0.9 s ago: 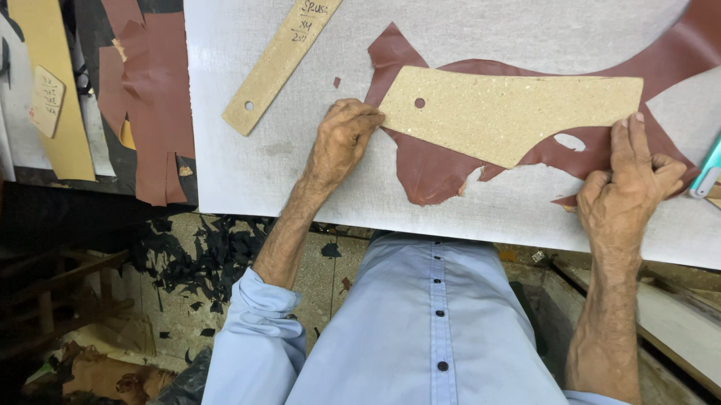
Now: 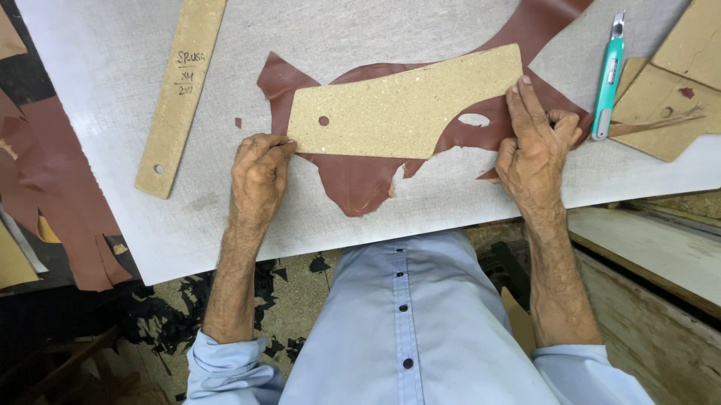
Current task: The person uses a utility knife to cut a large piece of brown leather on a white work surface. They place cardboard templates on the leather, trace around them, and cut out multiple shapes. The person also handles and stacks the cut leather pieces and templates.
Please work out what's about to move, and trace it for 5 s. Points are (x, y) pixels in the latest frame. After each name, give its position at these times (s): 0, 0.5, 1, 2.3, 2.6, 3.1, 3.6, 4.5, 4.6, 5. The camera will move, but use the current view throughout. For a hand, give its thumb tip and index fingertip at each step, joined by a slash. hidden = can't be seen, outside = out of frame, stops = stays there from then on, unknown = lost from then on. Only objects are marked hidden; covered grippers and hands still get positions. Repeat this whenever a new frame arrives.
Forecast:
curved cardboard template with a hole: (406, 108) (403, 107) (401, 109) (425, 105) (406, 119) (402, 111) (407, 108) (439, 116) (445, 117) (459, 124)
teal utility knife: (609, 77) (609, 77) (608, 65) (363, 87) (469, 73) (596, 58) (528, 73) (367, 180) (331, 169) (332, 181)
left hand: (288, 152)/(291, 145) (418, 135)/(401, 93) (422, 140)/(412, 88) (437, 214)/(408, 139) (430, 218)/(404, 137) (422, 204)/(395, 134) (394, 158)/(442, 93) (392, 117)/(441, 100) (409, 102)/(455, 96) (400, 135)/(467, 107)
right hand: (519, 142)/(512, 90) (519, 141)/(512, 93) (602, 87)/(620, 64) (353, 106)/(333, 86) (449, 82)/(430, 75) (576, 65)/(574, 51) (533, 77)/(531, 57) (374, 186)/(379, 166) (338, 168)/(343, 152) (310, 149)/(317, 132)

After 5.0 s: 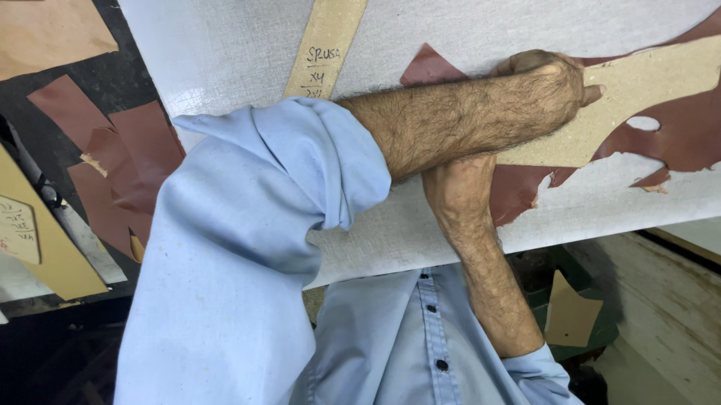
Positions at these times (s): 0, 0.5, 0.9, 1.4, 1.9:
curved cardboard template with a hole: (584, 115) (581, 115) (575, 115) (545, 121) (526, 109)
teal utility knife: (475, 190) (483, 210) (498, 174) (633, 182) (650, 190)
left hand: (507, 126)/(590, 94) (499, 142)/(582, 94) (492, 136)/(588, 91) (469, 151)/(562, 102) (536, 106)/(586, 87)
right hand: (426, 148)/(439, 130) (473, 207)/(475, 191) (448, 175)/(444, 172) (576, 177)/(567, 167) (660, 164)/(669, 151)

